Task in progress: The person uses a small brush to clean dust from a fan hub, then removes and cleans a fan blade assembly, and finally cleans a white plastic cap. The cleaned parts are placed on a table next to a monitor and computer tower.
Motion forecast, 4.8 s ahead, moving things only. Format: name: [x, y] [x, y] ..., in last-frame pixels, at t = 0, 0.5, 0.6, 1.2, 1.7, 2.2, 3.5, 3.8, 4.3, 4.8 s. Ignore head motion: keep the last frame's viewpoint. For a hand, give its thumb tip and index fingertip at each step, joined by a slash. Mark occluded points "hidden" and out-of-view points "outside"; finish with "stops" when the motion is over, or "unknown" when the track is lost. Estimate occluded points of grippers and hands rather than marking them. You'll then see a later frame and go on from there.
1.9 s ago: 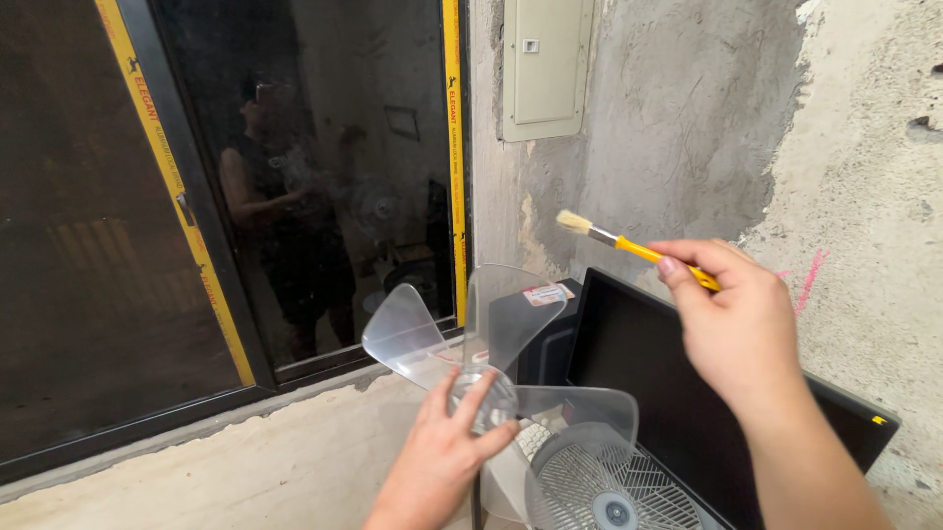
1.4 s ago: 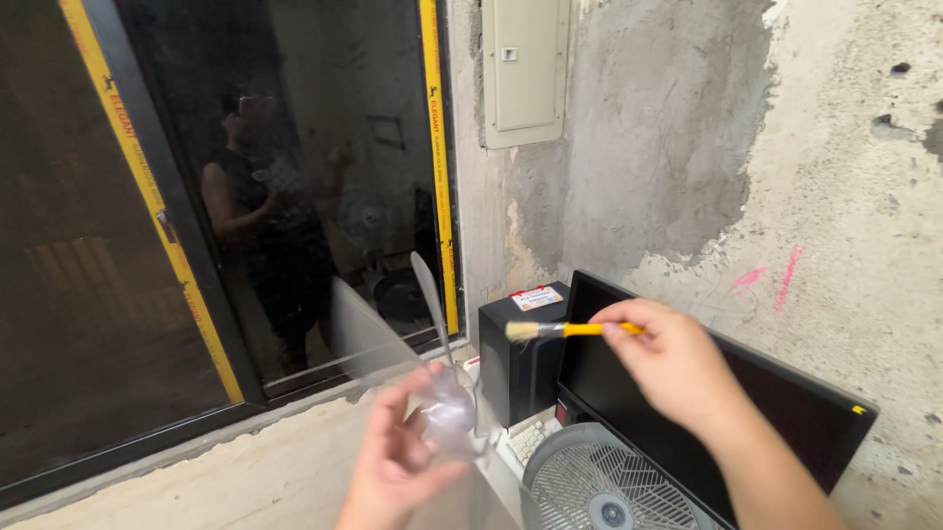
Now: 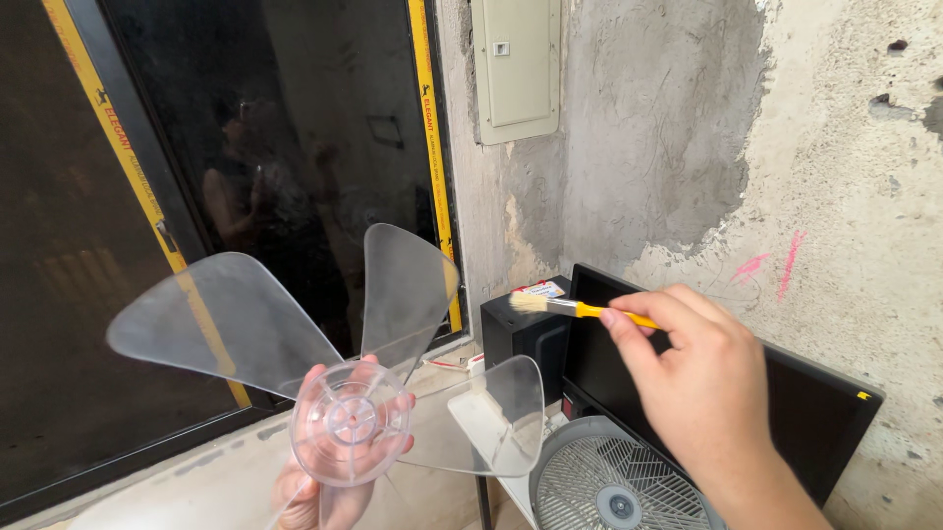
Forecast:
clear plastic fan blade assembly: [351, 421] [362, 451] [376, 442] [384, 441] [391, 431] [430, 398] [464, 383] [459, 380] [467, 379] [460, 362]
small yellow-handled brush: [584, 309] [549, 299] [514, 322] [515, 354] [522, 387] [577, 377] [497, 415] [489, 431] [493, 418] [513, 411]
left hand: [315, 476]/[324, 370] [305, 511]/[353, 387] [327, 485]/[366, 384] [329, 482]/[372, 382] [347, 468]/[374, 378] [449, 437]/[387, 339] [495, 422]/[435, 352] [484, 416]/[427, 349] [486, 414]/[448, 358] [480, 399]/[427, 335]
right hand: [612, 316]/[623, 310] [579, 320]/[576, 299] [552, 353]/[543, 332] [548, 381]/[539, 358] [559, 410]/[556, 387] [608, 392]/[603, 372] [518, 469]/[518, 426] [522, 483]/[515, 435] [509, 457]/[518, 422] [537, 449]/[542, 420]

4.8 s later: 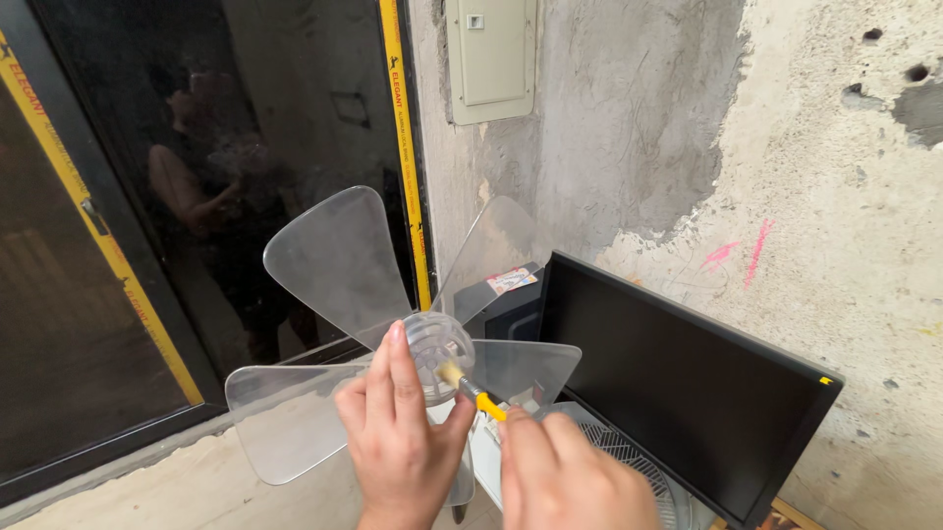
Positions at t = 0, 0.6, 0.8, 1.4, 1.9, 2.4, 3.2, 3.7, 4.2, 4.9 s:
clear plastic fan blade assembly: [432, 355] [455, 360] [444, 354] [458, 358] [455, 358] [446, 360] [454, 360] [445, 364] [441, 364] [485, 360]
small yellow-handled brush: [488, 405] [489, 390] [483, 396] [480, 396] [475, 377] [495, 388] [527, 341] [455, 402] [498, 376] [558, 394]
left hand: [453, 393]/[396, 327] [471, 392]/[430, 335] [471, 390]/[410, 326] [481, 395]/[430, 331] [472, 385]/[417, 318] [472, 398]/[414, 318] [480, 399]/[410, 307] [469, 406]/[413, 310] [463, 403]/[410, 313] [504, 368]/[462, 338]
right hand: [513, 444]/[518, 413] [505, 432]/[515, 416] [510, 443]/[509, 417] [493, 438]/[502, 402] [496, 420]/[495, 387] [522, 432]/[515, 403] [541, 381]/[545, 365] [472, 419]/[477, 415] [511, 401]/[514, 395] [576, 432]/[579, 412]

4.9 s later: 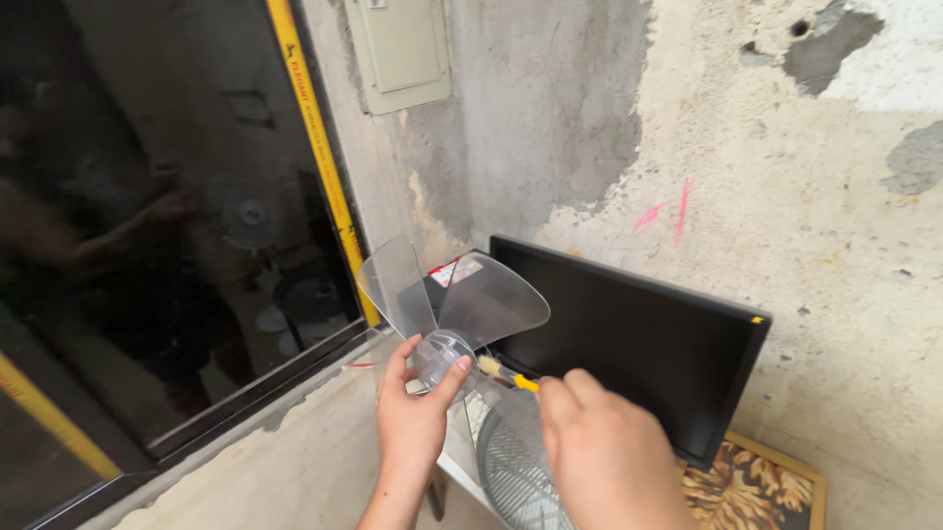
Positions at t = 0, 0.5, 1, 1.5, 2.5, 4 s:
clear plastic fan blade assembly: [443, 361] [501, 336] [524, 386] [545, 445] [547, 459] [535, 426]
small yellow-handled brush: [523, 383] [575, 346] [654, 359] [642, 392] [616, 454] [704, 495]
left hand: [464, 366]/[416, 343] [513, 326]/[472, 328] [541, 410]/[509, 362] [559, 479]/[544, 435] [552, 476]/[546, 443] [665, 526]/[661, 503]
right hand: [547, 418]/[546, 397] [600, 397]/[591, 365] [677, 374]/[675, 375] [661, 407]/[666, 406] [644, 485]/[638, 480] [752, 520]/[759, 504]

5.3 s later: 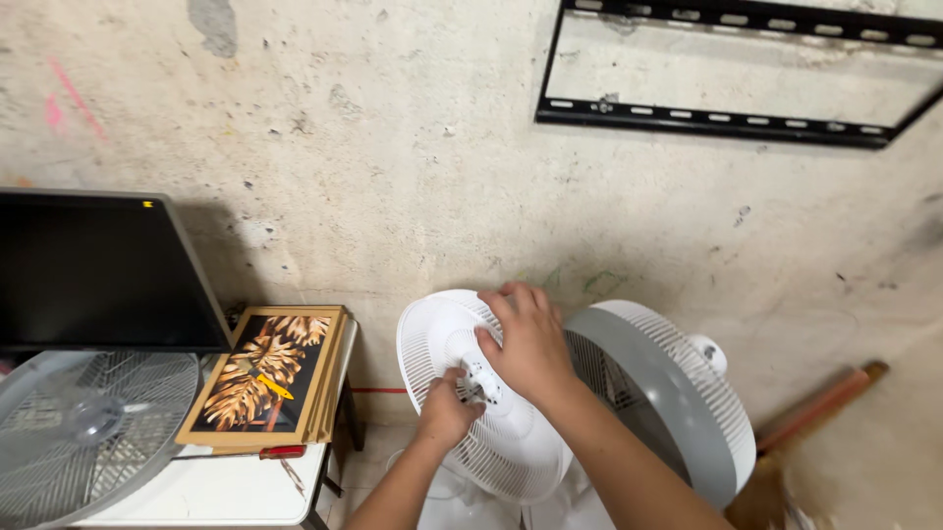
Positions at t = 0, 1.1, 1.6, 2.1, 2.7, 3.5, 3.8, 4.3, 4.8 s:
left hand: [483, 410]/[461, 371] [486, 393]/[461, 374] [483, 383]/[465, 385] [484, 381]/[462, 382] [484, 424]/[461, 371] [486, 379]/[462, 374] [484, 378]/[463, 379] [484, 374]/[462, 380] [472, 367]/[471, 396]

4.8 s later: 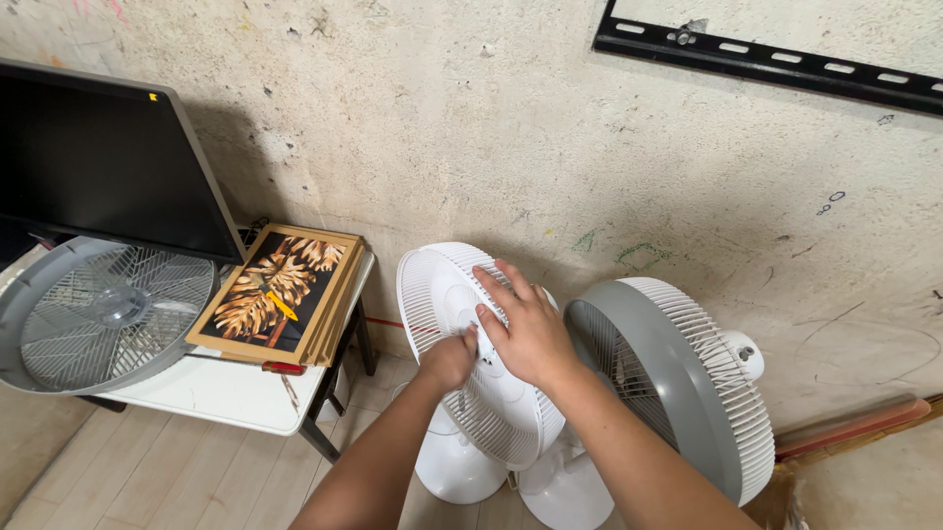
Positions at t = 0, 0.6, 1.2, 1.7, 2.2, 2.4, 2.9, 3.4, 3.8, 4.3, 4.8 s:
left hand: [473, 330]/[471, 358] [483, 371]/[478, 330] [483, 372]/[465, 328] [442, 322]/[447, 330] [484, 354]/[468, 340] [449, 323]/[449, 327] [489, 358]/[475, 336] [470, 344]/[469, 332] [435, 323]/[458, 340] [437, 324]/[456, 334] [468, 331]/[471, 335]

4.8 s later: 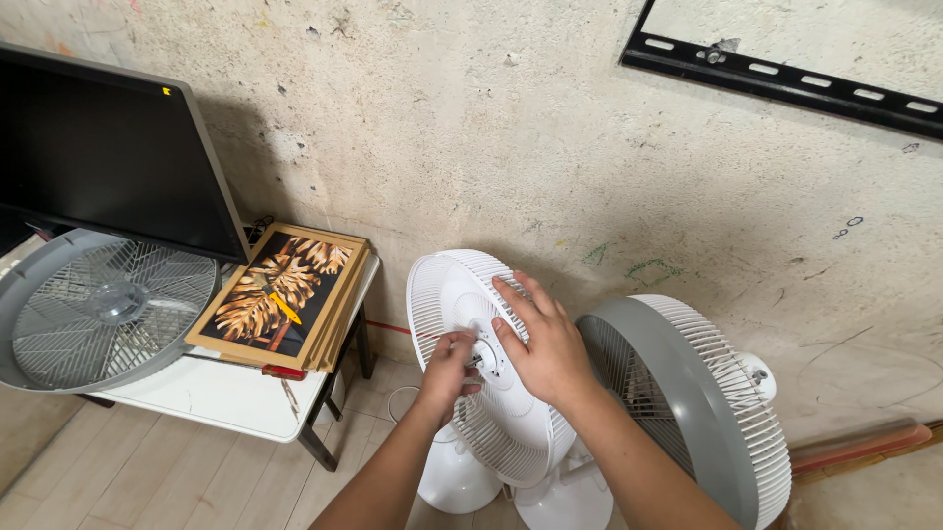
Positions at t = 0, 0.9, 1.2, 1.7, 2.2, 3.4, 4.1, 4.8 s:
white plastic screw cap: [480, 358] [478, 355] [479, 354] [477, 354] [481, 360] [479, 358] [472, 361] [378, 370]
left hand: [470, 337]/[472, 341] [501, 362]/[477, 333] [493, 364]/[476, 343] [497, 369]/[472, 324] [484, 342]/[482, 364] [464, 333]/[473, 357] [460, 343]/[475, 357] [370, 362]/[387, 363]
right hand: [496, 324]/[497, 281] [495, 325]/[496, 281] [496, 323]/[498, 281] [494, 327]/[495, 281] [496, 328]/[496, 284] [497, 325]/[499, 282] [499, 328]/[500, 284] [491, 300]/[501, 263]

